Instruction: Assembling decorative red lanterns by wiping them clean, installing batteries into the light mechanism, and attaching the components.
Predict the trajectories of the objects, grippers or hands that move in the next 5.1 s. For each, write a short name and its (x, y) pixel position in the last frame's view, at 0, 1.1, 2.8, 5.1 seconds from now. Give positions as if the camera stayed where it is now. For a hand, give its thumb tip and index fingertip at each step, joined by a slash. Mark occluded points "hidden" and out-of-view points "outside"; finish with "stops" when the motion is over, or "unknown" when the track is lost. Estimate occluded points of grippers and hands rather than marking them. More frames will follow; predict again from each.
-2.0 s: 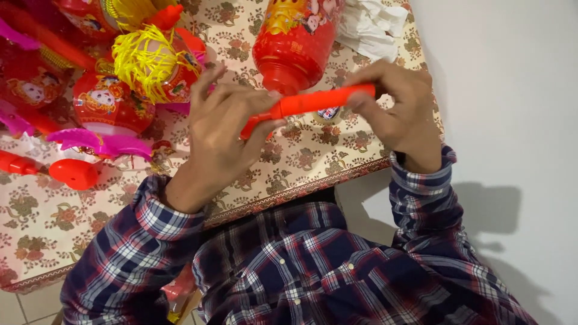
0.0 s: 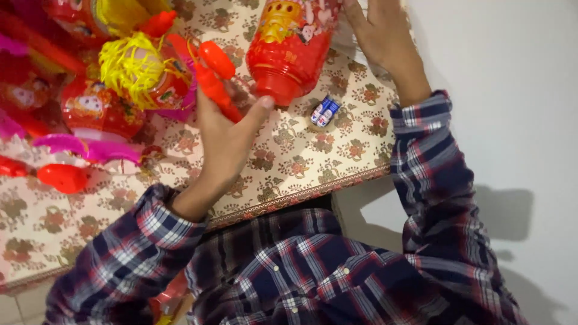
tall red lantern: (291, 45) (281, 53) (286, 46) (305, 61)
red stick handle of tall lantern: (217, 92) (229, 85) (235, 81) (274, 99)
white tissue: (352, 32) (291, 22) hidden (306, 23)
left hand: (268, 98)/(235, 85) (284, 97)/(224, 53) (258, 74)/(244, 62) (295, 107)/(281, 82)
right hand: outside (312, 24)/outside unknown

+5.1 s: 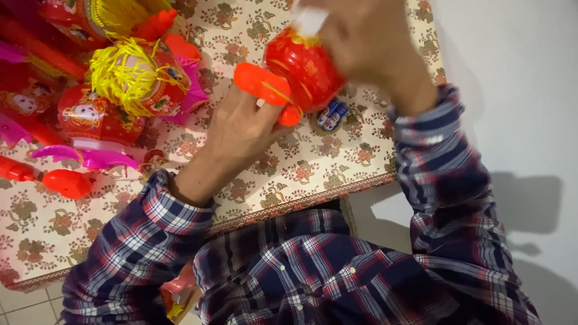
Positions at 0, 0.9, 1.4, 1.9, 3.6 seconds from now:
tall red lantern: (309, 63) (323, 84) (283, 49) (295, 41) (280, 42)
red stick handle of tall lantern: (275, 104) (270, 101) (238, 93) (245, 104) (259, 130)
white tissue: (310, 22) (310, 59) (297, 23) hidden outside
left hand: (298, 112)/(282, 87) (308, 106)/(314, 102) (275, 86)/(248, 73) (265, 72)/(248, 84) (264, 85)/(279, 95)
right hand: (328, 14)/(302, 10) (308, 41)/(294, 39) (300, 27)/(291, 15) outside/(335, 2) (297, 14)/outside

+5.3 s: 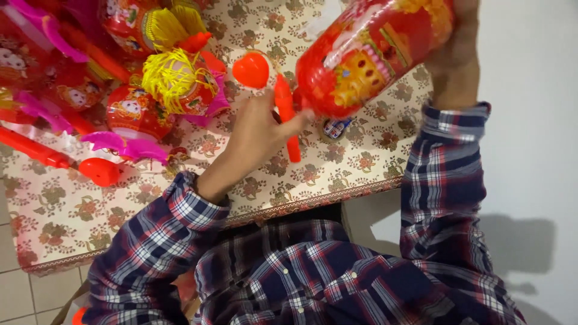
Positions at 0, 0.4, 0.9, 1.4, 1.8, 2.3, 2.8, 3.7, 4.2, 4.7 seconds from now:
tall red lantern: (372, 50) (405, 63) (267, 144) outside (99, 317) (116, 306) (114, 311) hidden hidden hidden
red stick handle of tall lantern: (288, 117) (279, 111) (179, 174) outside outside outside (90, 323) hidden hidden hidden
round red lantern with pink roof and yellow fringe: (188, 86) (188, 86) hidden hidden hidden hidden hidden hidden (186, 88) (288, 57)
left hand: (314, 123)/(300, 107) (288, 90)/(306, 77) (241, 202)/(162, 117) outside outside (126, 309)/(101, 319) (117, 314)/(94, 320) (106, 264)/(111, 262) (264, 185)/(258, 185) (254, 155)/(196, 136)

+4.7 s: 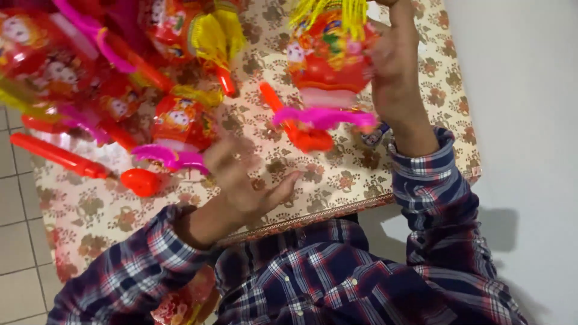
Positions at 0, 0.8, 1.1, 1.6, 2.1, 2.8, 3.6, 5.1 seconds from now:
white tissue: (399, 46) (399, 46) (399, 46) (363, 40) (367, 62) stops
round red lantern with pink roof and yellow fringe: (330, 63) (337, 45) (318, 59) (315, 76) (313, 69) stops
red handle tube of round lantern: (274, 101) (291, 158) (270, 146) (254, 146) (284, 153) (290, 153) (281, 153) (272, 156)
small red handle cap: hidden (307, 140) (277, 120) (254, 121) (304, 136) hidden hidden (294, 129)
left hand: (304, 167)/(257, 153) (293, 168)/(296, 157) (261, 141)/(278, 165) (250, 149)/(266, 154) (295, 166)/(284, 143) (280, 152)/(294, 150) (298, 174)/(281, 141) (267, 146)/(278, 145)
right hand: (365, 39)/outside (367, 4)/outside (349, 23)/(344, 23) (376, 34)/(367, 20) (298, 162)/(289, 129) (290, 131)/(299, 136) (295, 150)/(294, 126) (290, 127)/(291, 118)

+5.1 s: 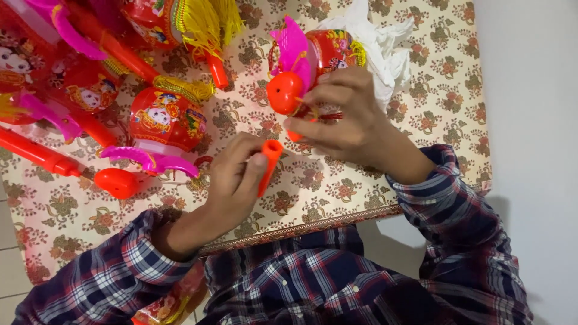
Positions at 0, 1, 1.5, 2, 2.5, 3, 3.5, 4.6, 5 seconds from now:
red handle tube of round lantern: (267, 165) (279, 173) (282, 175) (286, 177) (279, 181) (248, 166) (258, 178) (280, 173) (286, 177)
small red handle cap: (294, 135) (269, 142) stops
blue and white battery: hidden (374, 137) (385, 132) (330, 182) (313, 166) (285, 145) (301, 166) (297, 177) (292, 182)
blue and white battery: hidden (381, 143) (392, 134) (337, 182) (320, 164) (280, 151) (290, 180) (295, 189) (305, 181)
left hand: (261, 156)/(275, 151) (292, 180)/(286, 159) (300, 185)/(295, 162) (299, 188)/(296, 166) (290, 191)/(298, 167) (272, 159)/(273, 173) (285, 180)/(293, 176) (288, 183)/(295, 163) (289, 190)/(296, 169)
right hand: (289, 130)/(291, 123) (381, 132)/(390, 121) (380, 141)/(394, 126) (344, 189)/(352, 174) (318, 171)/(319, 152) (288, 189)/(282, 179) (287, 186)/(283, 179) (294, 188)/(285, 167) (290, 196)/(286, 173)

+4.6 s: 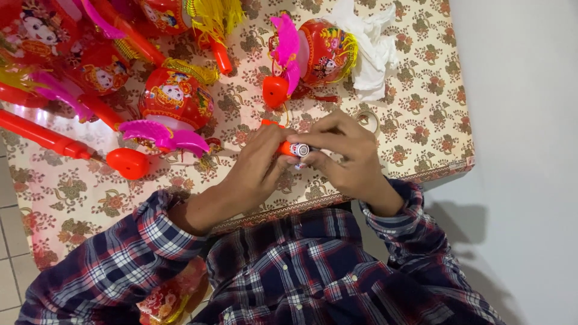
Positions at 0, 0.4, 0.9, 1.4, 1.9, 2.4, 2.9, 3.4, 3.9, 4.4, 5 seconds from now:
round red lantern with pink roof and yellow fringe: (317, 53) (317, 53) (317, 53) (317, 53) (317, 53) (317, 53) (317, 53) (307, 14) stops
red handle tube of round lantern: (285, 148) (291, 152) (294, 154) (271, 145) (270, 143) (272, 142) (244, 125) (276, 133) (285, 129) (283, 135) (283, 129)
small red handle cap: (271, 124) (271, 124) (271, 124) hidden hidden hidden (267, 129) (297, 116) (301, 119) (303, 118) (305, 115)
blue and white battery: (299, 165) (309, 155) (325, 139) (301, 125) (305, 124) (297, 125) (243, 116) (289, 122) hidden hidden hidden
left hand: (294, 156)/(299, 139) (295, 163)/(300, 145) (300, 163)/(305, 146) (293, 148)/(287, 134) (294, 146)/(287, 128) (288, 145)/(288, 133) (242, 126)/(256, 101) (287, 135)/(288, 125) (283, 132)/(288, 123) (299, 150)/(282, 121) (295, 141)/(283, 124)
right hand: (302, 155)/(293, 137) (299, 160)/(295, 139) (336, 133)/(338, 125) (287, 148)/(289, 130) (296, 141)/(307, 112) (282, 144)/(287, 110) (269, 134)/(267, 123) (302, 123)/(292, 116) (300, 124)/(291, 116) (299, 122)/(289, 114) (302, 117)/(293, 111)

